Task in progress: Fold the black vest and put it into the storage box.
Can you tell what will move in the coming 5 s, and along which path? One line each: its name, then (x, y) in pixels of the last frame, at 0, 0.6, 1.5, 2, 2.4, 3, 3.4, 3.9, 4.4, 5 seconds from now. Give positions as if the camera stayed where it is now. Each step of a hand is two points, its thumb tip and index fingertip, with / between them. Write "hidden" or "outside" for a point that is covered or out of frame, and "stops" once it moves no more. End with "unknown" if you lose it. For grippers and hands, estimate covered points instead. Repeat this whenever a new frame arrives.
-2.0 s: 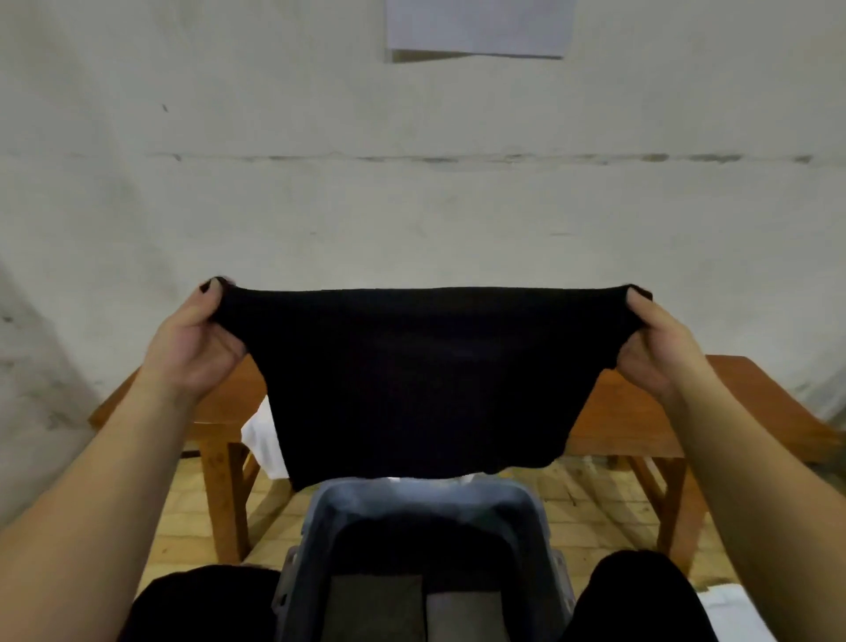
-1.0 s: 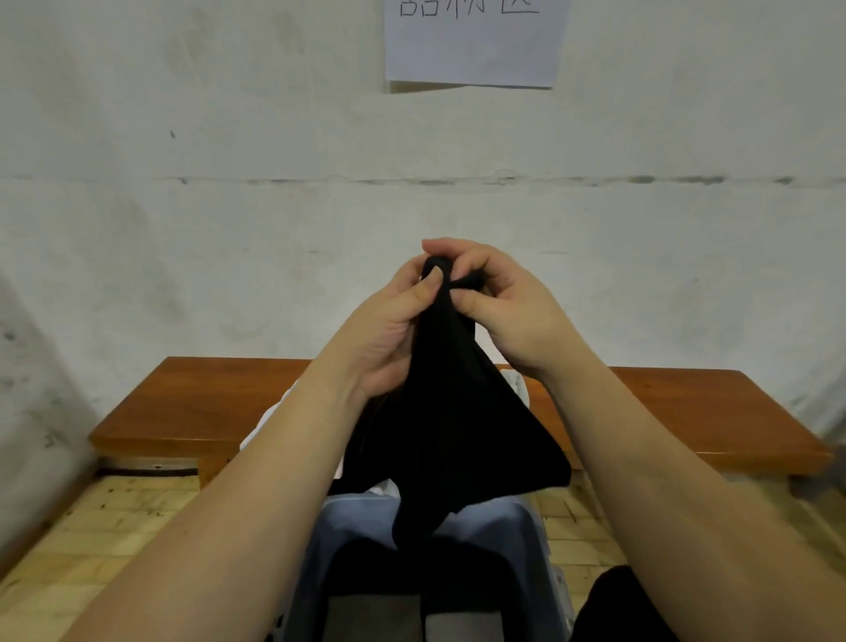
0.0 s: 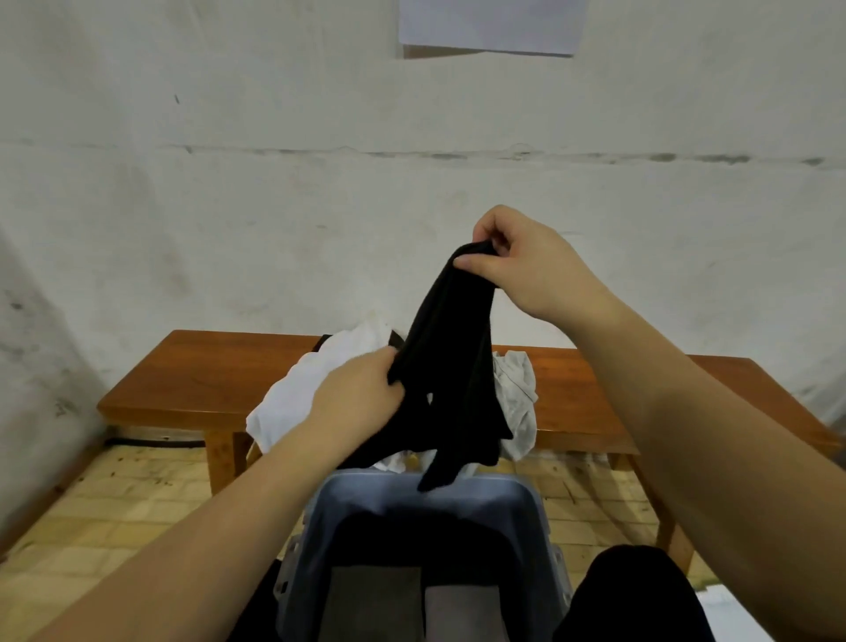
black vest: (447, 371) (436, 378) (409, 333) (401, 362) (403, 398) (412, 401) (433, 407) (471, 443) (446, 559) (467, 594)
left hand: (397, 366)/(394, 366) (356, 279)/(367, 276) (340, 235)/(343, 234) (353, 333)/(362, 327) (345, 462)/(359, 455) (373, 422)/(367, 419) (403, 388)/(403, 385) (410, 409)/(413, 414) (402, 561)/(400, 561) (427, 618)/(417, 623)
right hand: (461, 252)/(479, 246) (527, 304)/(538, 300) (481, 241)/(481, 244) (476, 337)/(463, 330) (472, 455)/(455, 448) (457, 440)/(461, 449) (462, 420)/(442, 430) (483, 464)/(456, 470) (488, 581)/(494, 587) (524, 619)/(525, 629)

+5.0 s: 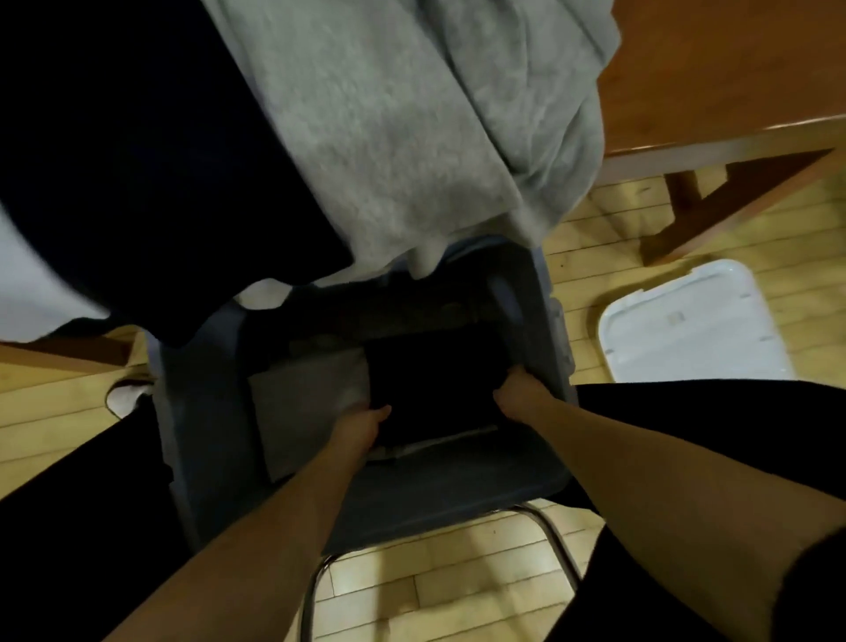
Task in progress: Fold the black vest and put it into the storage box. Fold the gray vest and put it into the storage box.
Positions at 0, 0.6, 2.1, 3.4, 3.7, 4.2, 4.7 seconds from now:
black vest: (439, 384) (435, 392) (435, 366) stops
gray vest: (529, 86) (529, 86) outside hidden hidden hidden hidden
left hand: (391, 411)/(380, 407) (389, 437)/(375, 437) (529, 108)/(516, 15) unknown
right hand: (510, 389)/(508, 391) (493, 408)/(489, 417) (542, 101)/(537, 40) unknown

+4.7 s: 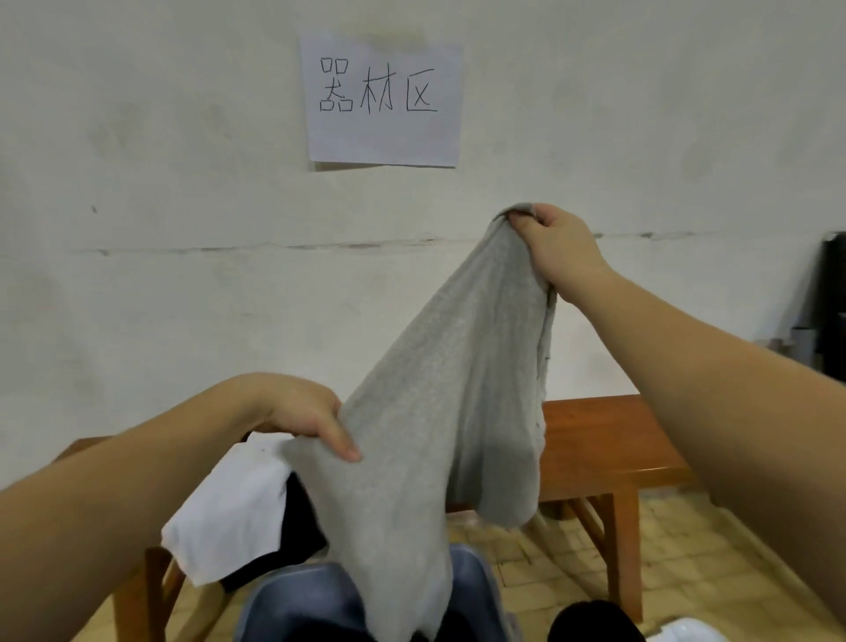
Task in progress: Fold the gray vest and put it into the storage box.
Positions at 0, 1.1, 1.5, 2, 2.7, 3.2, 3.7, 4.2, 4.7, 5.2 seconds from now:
gray vest: (430, 424) (395, 472) (370, 486) (415, 506) (353, 498) (401, 497) (389, 493) (384, 486) (384, 524) (352, 507)
left hand: (356, 457)/(357, 458) (337, 331)/(344, 330) (324, 378)/(329, 366) (394, 355)/(402, 359) (305, 353)/(316, 364) (297, 374)/(284, 404) (310, 363)/(305, 371) (292, 329)/(297, 351) (376, 347)/(381, 362) (342, 338)/(351, 352)
right hand: (513, 210)/(503, 223) (501, 417)/(495, 419) (479, 358)/(467, 358) (413, 409)/(406, 384) (459, 355)/(433, 365) (456, 357)/(438, 350) (473, 363)/(465, 351) (456, 326)/(454, 341) (369, 326)/(372, 333) (377, 533)/(381, 532)

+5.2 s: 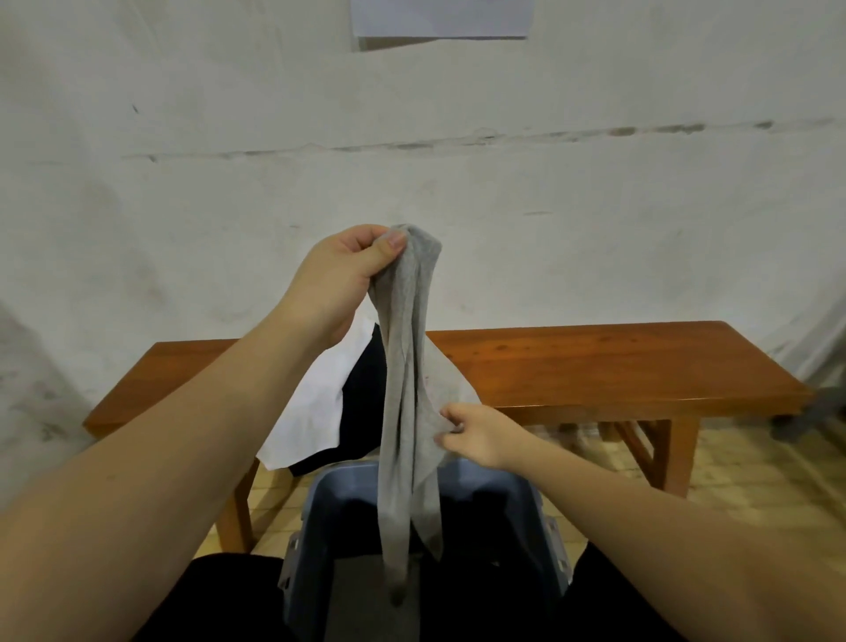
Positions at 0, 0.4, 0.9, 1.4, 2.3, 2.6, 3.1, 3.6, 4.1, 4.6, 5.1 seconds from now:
gray vest: (410, 410) (418, 404) (428, 429) (436, 434) (422, 447) (420, 420) (424, 426) (429, 429) (427, 380) (406, 423) (390, 412)
left hand: (401, 234)/(410, 250) (333, 224)/(344, 237) (376, 251)/(388, 265) (445, 449)/(404, 416) (298, 355)/(304, 360) (269, 346)/(268, 353) (251, 358)/(266, 353) (283, 367)/(292, 377) (265, 309)/(279, 319) (287, 251)/(293, 258) (431, 285)/(446, 266)
right hand: (433, 437)/(436, 436) (483, 352)/(472, 353) (423, 379)/(412, 378) (454, 349)/(443, 343) (569, 323)/(561, 325) (584, 313)/(577, 321) (585, 335)/(575, 331) (591, 329)/(591, 328) (600, 312)/(591, 315) (557, 244)/(542, 253) (412, 307)/(420, 294)

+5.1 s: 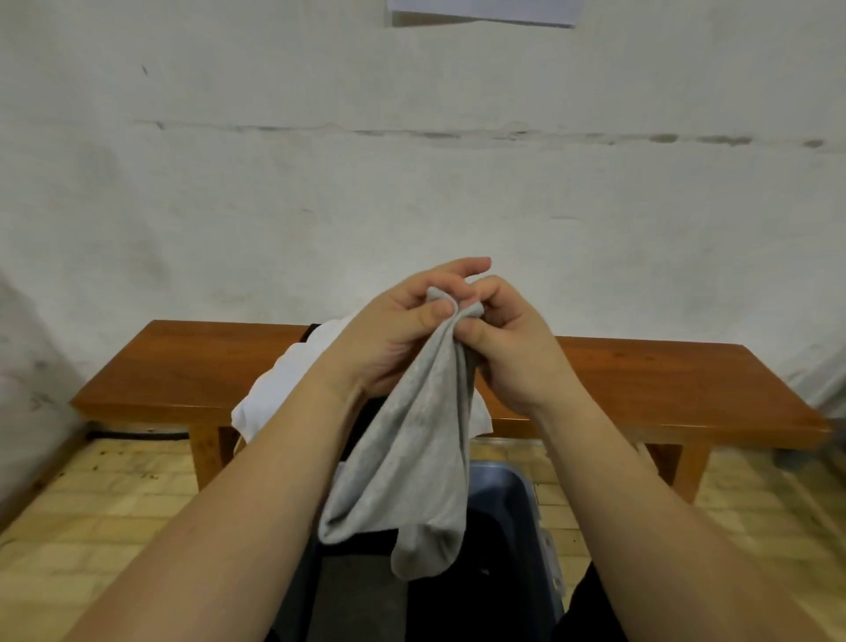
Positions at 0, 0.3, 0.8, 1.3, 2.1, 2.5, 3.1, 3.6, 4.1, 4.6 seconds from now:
gray vest: (412, 443) (425, 451) (466, 404) (458, 385) (524, 348) (557, 328) (542, 342) (530, 386) (532, 387) (543, 426)
left hand: (472, 304)/(484, 279) (466, 334)/(469, 283) (411, 420)/(401, 409) (379, 289)/(378, 288) (415, 252)/(430, 245) (485, 223)/(490, 226) (501, 261)/(505, 261) (480, 426)/(486, 424) (494, 409)/(487, 419) (491, 441)/(495, 431)
right hand: (444, 325)/(455, 310) (436, 343)/(453, 324) (482, 298)/(506, 292) (541, 330)/(539, 298) (586, 279)/(610, 275) (624, 241)/(620, 237) (599, 289)/(593, 286) (590, 436)/(579, 427) (565, 420)/(566, 430) (580, 453)/(571, 456)

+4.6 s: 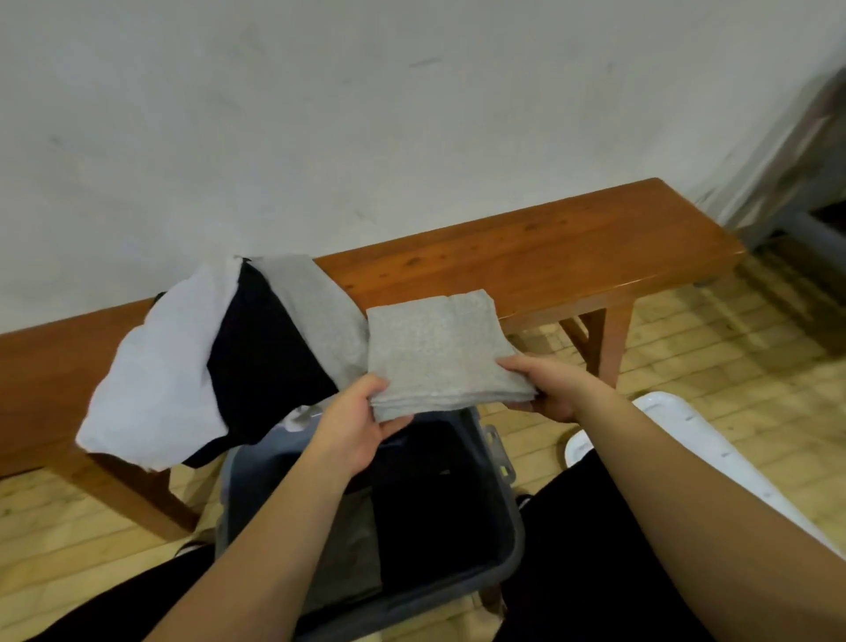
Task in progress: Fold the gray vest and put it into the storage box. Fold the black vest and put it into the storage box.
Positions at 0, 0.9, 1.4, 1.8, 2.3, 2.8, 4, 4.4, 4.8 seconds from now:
gray vest: (440, 351) (376, 482) (398, 474) (416, 511) (410, 506) (338, 532) (338, 532) (338, 532) hidden
black vest: (260, 357) (260, 357) (260, 357) (260, 357) (260, 357) (260, 357) (263, 341) (193, 335) (106, 262)
left hand: (389, 382)/(394, 367) (349, 499)/(356, 498) (370, 500)/(374, 500) (393, 563)/(388, 573) (383, 547)/(381, 559) (316, 463)/(322, 468) (240, 395)/(251, 377) (124, 310)/(153, 313) outside/(18, 226)
right hand: (495, 359)/(489, 362) (440, 470)/(438, 473) (460, 464)/(462, 471) (467, 527)/(472, 528) (448, 523)/(457, 531) (370, 432)/(363, 439) (287, 364)/(281, 352) (197, 363)/(197, 288) (155, 246)/(166, 258)

